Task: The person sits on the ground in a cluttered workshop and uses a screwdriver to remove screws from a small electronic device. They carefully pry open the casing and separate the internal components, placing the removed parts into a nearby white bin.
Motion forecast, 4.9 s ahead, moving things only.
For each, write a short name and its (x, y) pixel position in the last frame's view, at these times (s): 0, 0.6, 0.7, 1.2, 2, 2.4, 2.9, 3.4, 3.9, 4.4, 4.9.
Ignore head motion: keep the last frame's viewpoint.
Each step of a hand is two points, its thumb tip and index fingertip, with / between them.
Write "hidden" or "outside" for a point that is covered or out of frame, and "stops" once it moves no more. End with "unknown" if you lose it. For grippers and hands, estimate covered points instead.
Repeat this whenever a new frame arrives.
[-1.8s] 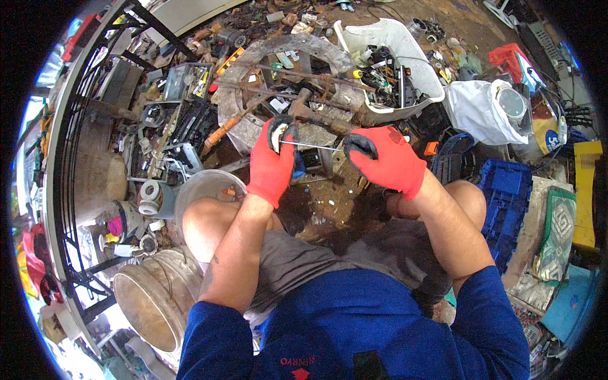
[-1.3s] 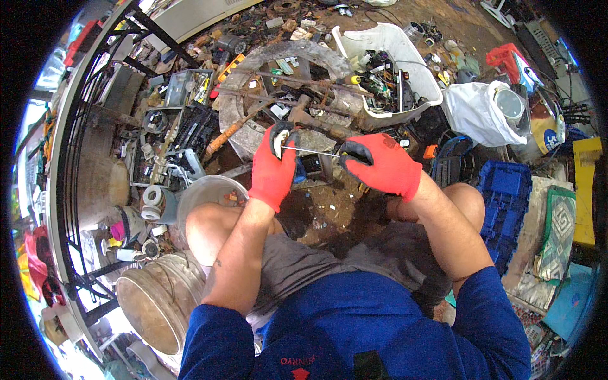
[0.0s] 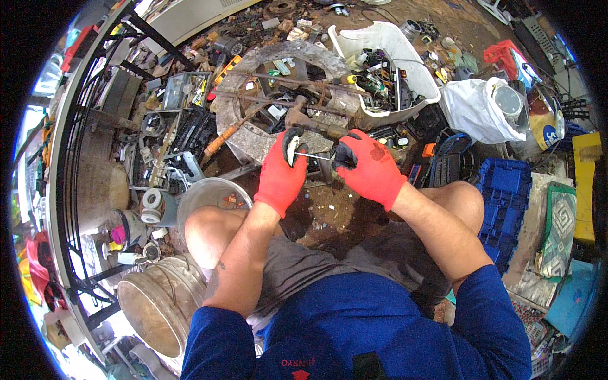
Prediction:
white device casing with orange circuit board: (293, 151) (296, 153) (299, 154) (302, 154) (312, 162) (310, 167) (294, 164) (300, 167) (260, 150) (250, 145) (248, 144)
black and yellow screwdriver: (333, 160) (326, 161) (326, 161) (333, 159) (335, 168) (338, 170) (341, 172) (331, 164) (318, 154) (316, 155) (316, 158)
left hand: (303, 152)/(293, 131) (303, 158)/(295, 132) (305, 159)/(296, 134) (310, 160)/(304, 134) (320, 173)/(312, 135) (328, 177)/(321, 138) (301, 156)/(298, 133) (317, 167)/(311, 142) (268, 137)/(264, 126) (262, 140)/(253, 123) (262, 139)/(250, 125)
right hand: (341, 168)/(341, 146) (336, 169)/(336, 154) (335, 168)/(335, 151) (328, 165)/(327, 145) (324, 165)/(320, 158) (320, 170)/(322, 153) (331, 153)/(330, 154) (325, 169)/(328, 157) (334, 176)/(328, 149) (339, 177)/(328, 152) (340, 178)/(328, 156)

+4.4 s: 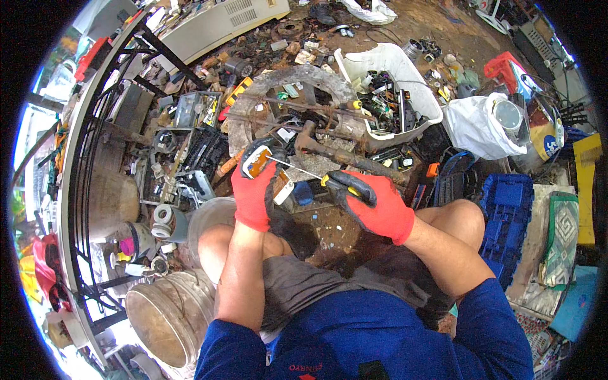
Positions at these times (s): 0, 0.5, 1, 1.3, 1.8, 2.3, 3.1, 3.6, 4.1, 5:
white device casing with orange circuit board: (262, 168) (260, 168) (267, 168) (271, 171) (270, 172) (270, 174) (277, 172) stops
black and yellow screwdriver: (324, 180) (324, 182) (329, 182) (335, 187) (341, 186) (336, 187) (341, 182) (336, 183) (336, 181) (339, 189)
left hand: (274, 164)/(265, 148) (274, 164)/(263, 149) (282, 167)/(268, 148) (287, 169)/(273, 152) unknown
right hand: (346, 200)/(336, 176) (347, 200)/(335, 180) (351, 188)/(338, 194) (353, 184)/(351, 202) (353, 188)/(346, 187) (355, 205)/(346, 180) (353, 194)/(353, 178) (348, 201)/(346, 175) (347, 197)/(344, 174) (350, 204)/(346, 181)

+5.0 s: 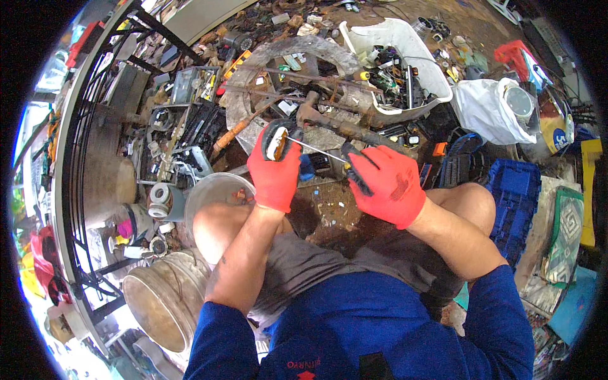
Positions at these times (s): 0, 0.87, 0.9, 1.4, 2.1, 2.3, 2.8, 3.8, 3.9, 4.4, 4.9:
black and yellow screwdriver: (346, 163) (351, 167) (352, 162) (343, 157) (355, 158) (352, 156) (355, 152) (352, 155) (355, 152) (352, 159) (355, 160)
right hand: (357, 179)/(353, 154) (362, 182)/(357, 162) (362, 181)/(357, 160) (362, 185)/(348, 165) (363, 173)/(361, 150) (361, 177)/(357, 153) (363, 163)/(363, 143) (360, 172)/(360, 146) (363, 167)/(357, 141) (368, 165)/(356, 165) (367, 174)/(360, 165)

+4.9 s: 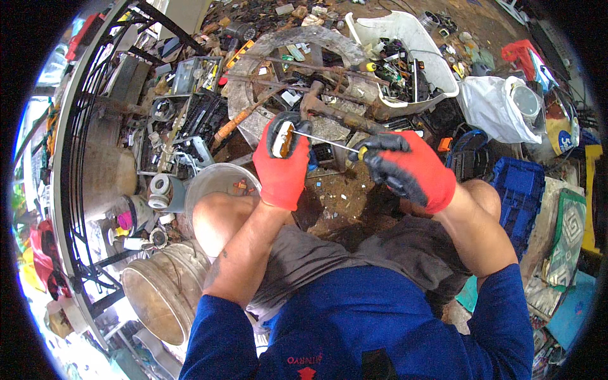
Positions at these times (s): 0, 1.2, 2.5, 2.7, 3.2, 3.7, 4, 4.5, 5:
white device casing with orange circuit board: (283, 141) (288, 139) (312, 138) (313, 138) (317, 139) (285, 146) (282, 135) (290, 136) (288, 137)
black and yellow screwdriver: (359, 152) (360, 141) (357, 145) (358, 145) (358, 151) (346, 132) (351, 127) (361, 129) (358, 127)
left hand: (303, 134)/(289, 119) (305, 135)/(290, 120) (328, 142)/(312, 120) (328, 140)/(316, 119) (328, 142)/(323, 123) (283, 120)/(286, 112) (301, 127)/(288, 110) (314, 137)/(297, 115) (311, 135)/(294, 118)
right hand: (372, 167)/(364, 157) (367, 159)/(370, 131) (362, 154)/(364, 130) (362, 153)/(365, 128) (363, 157)/(364, 133) (379, 146)/(366, 140) (381, 136)/(369, 126) (383, 137)/(379, 127) (386, 134)/(383, 115)

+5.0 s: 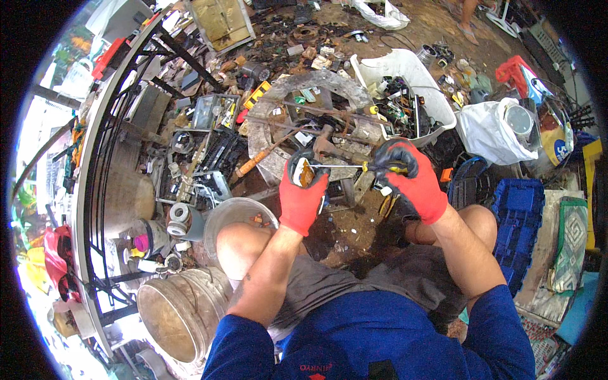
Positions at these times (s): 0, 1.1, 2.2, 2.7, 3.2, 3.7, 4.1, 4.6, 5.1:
white device casing with orange circuit board: (304, 175) (306, 175) (313, 173) (324, 176) (328, 182) (339, 186) (341, 202) (327, 197) (302, 183)
black and yellow screwdriver: (364, 166) (366, 160) (369, 174) (366, 178) (372, 174) (363, 183) (362, 183) (369, 175) (347, 177)
left hand: (324, 173)/(309, 158) (327, 174)/(311, 159) (332, 174)/(316, 156) (339, 178)/(328, 158) (342, 181)/(335, 162) (341, 184)/(337, 167) (335, 177)/(338, 167) (326, 166)/(333, 161) (302, 153)/(305, 146)
right hand: (387, 171)/(384, 155) (395, 158)/(389, 149) (380, 184)/(377, 164) (371, 188)/(369, 175) (372, 182)/(373, 163) (353, 191)/(354, 175) (350, 186)/(353, 173) (361, 178)/(365, 168) (361, 195)/(353, 173)

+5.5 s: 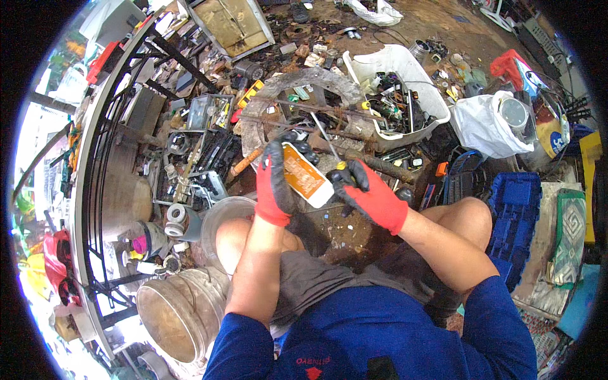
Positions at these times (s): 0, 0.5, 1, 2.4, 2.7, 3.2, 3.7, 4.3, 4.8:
white device casing with orange circuit board: (304, 175) (287, 163) (277, 160) (291, 162) (283, 152) (289, 151) (303, 154) (303, 155) (312, 155)
black and yellow screwdriver: (340, 164) (334, 164) (337, 186) (352, 188) (350, 170) (355, 176) (369, 169) (367, 170) (375, 168)
left hand: (275, 146)/(294, 139) (304, 165)/(304, 153) (291, 163)/(288, 154) (311, 167)/(295, 151) (307, 158)/(291, 142) (311, 161)/(295, 149) (319, 157)/(307, 141) (320, 161)/(309, 143) (324, 159)/(313, 142)
right hand: (343, 190)/(342, 162) (344, 189)/(344, 161) (352, 201)/(344, 177) (359, 200)/(357, 191) (359, 179)/(356, 161) (360, 189)/(362, 175) (377, 179)/(372, 157) (377, 181)/(374, 164) (381, 176)/(376, 156)

